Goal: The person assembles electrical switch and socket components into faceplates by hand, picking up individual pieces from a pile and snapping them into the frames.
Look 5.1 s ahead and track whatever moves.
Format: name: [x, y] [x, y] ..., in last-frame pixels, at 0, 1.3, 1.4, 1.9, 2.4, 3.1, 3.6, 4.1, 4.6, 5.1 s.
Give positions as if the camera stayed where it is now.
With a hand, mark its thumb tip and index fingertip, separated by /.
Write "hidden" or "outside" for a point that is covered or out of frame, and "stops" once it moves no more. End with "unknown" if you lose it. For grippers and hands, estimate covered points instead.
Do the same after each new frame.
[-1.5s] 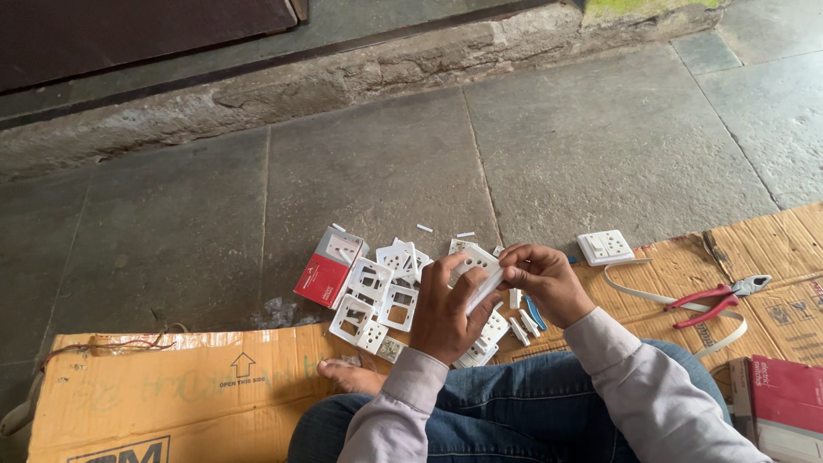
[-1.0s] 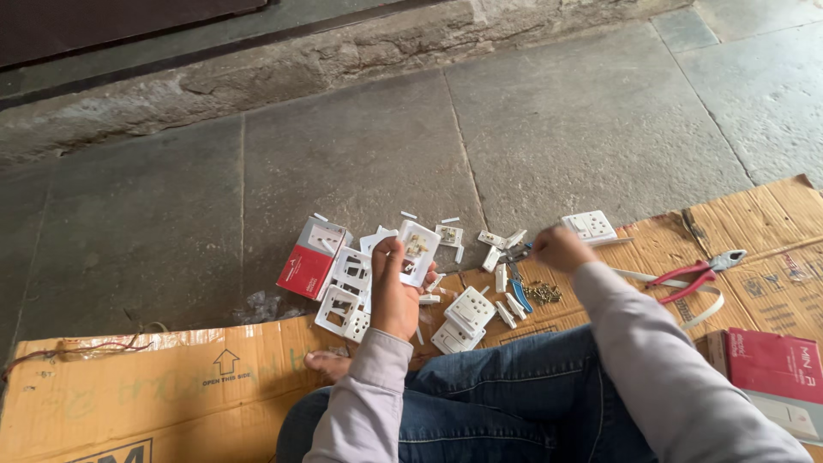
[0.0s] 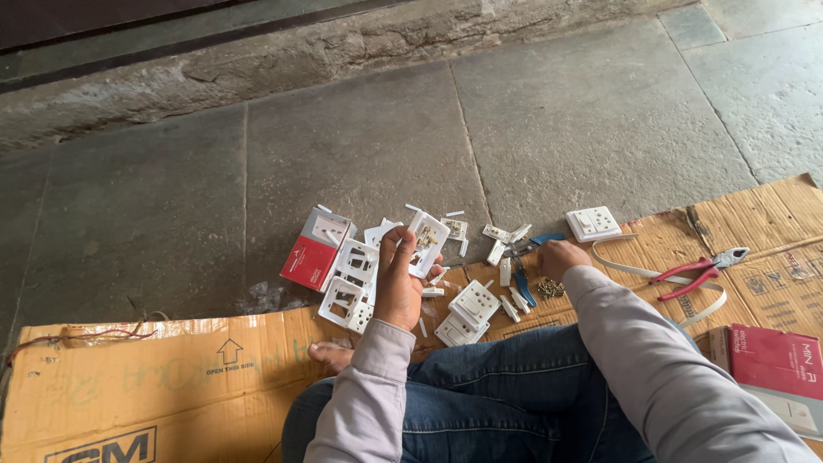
white socket faceplate: [424, 244] [432, 244] [432, 244] [436, 247] [461, 263] [466, 263] [461, 263] [462, 263] [466, 261] [473, 269]
left hand: [405, 235]/[411, 230] [407, 234]/[419, 230] [408, 232]/[420, 228] [409, 235]/[424, 232] [446, 251]/[450, 250] [452, 250]/[454, 250] [432, 243]/[457, 249] [434, 243]/[460, 249] [442, 245]/[454, 244] [452, 250]/[463, 250]
right hand: [536, 268]/[538, 264] [540, 272]/[537, 274] [541, 277]/[538, 279] [524, 274]/[534, 278] [480, 265]/[484, 263] [480, 267]/[483, 260] [490, 268]/[481, 260] [487, 274]/[482, 264] [498, 253]/[492, 243] [479, 253]/[477, 247]

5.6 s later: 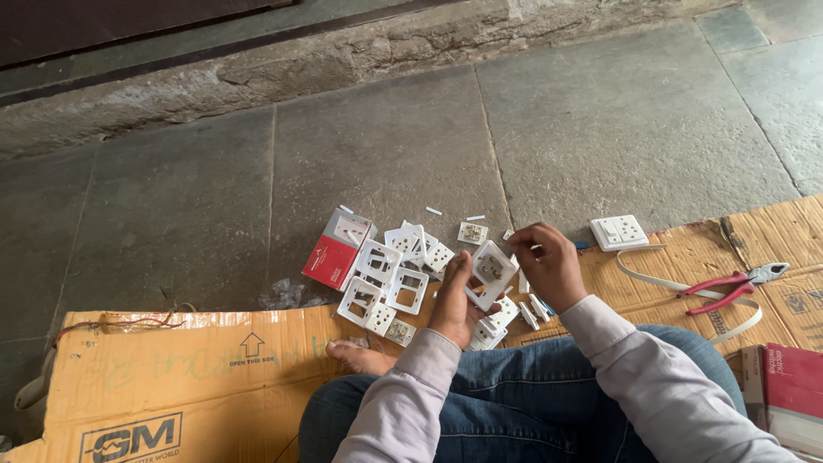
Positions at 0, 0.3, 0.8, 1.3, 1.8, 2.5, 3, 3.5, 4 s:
white socket faceplate: [490, 274] [501, 271] [496, 266] [462, 252] [475, 271] [485, 279] stops
left hand: [461, 253]/[476, 255] [521, 284]/[503, 260] [514, 291]/[520, 266] [457, 250]/[455, 241] [455, 252]/[469, 253] [467, 258]/[474, 261] stops
right hand: [519, 246]/[515, 241] [514, 247]/[494, 253] [518, 245]/[498, 254] [513, 261]/[497, 260] [506, 258]/[505, 245] [487, 264]/[491, 252] [503, 265]/[491, 259] [513, 263]/[484, 254] [506, 266]/[482, 255]

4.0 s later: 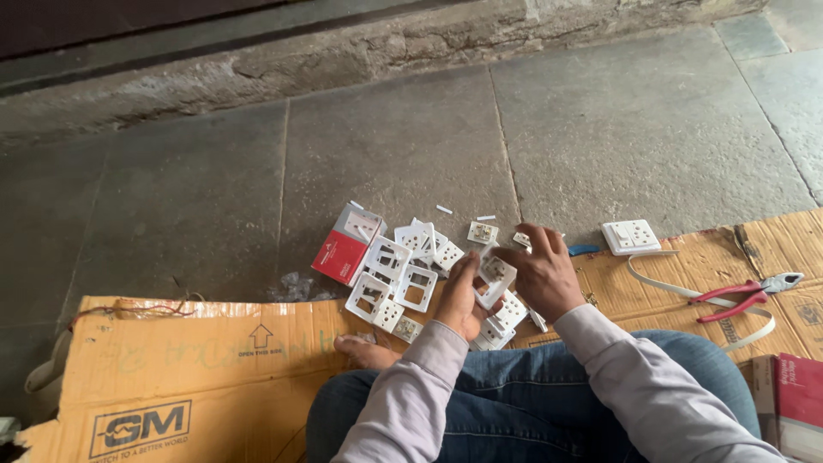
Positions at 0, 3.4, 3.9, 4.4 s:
white socket faceplate: [492, 277] [464, 287] stops
right hand: [517, 264]/[493, 251] [342, 318]/[336, 318] [316, 305]/[299, 291] [351, 241]/[339, 219]

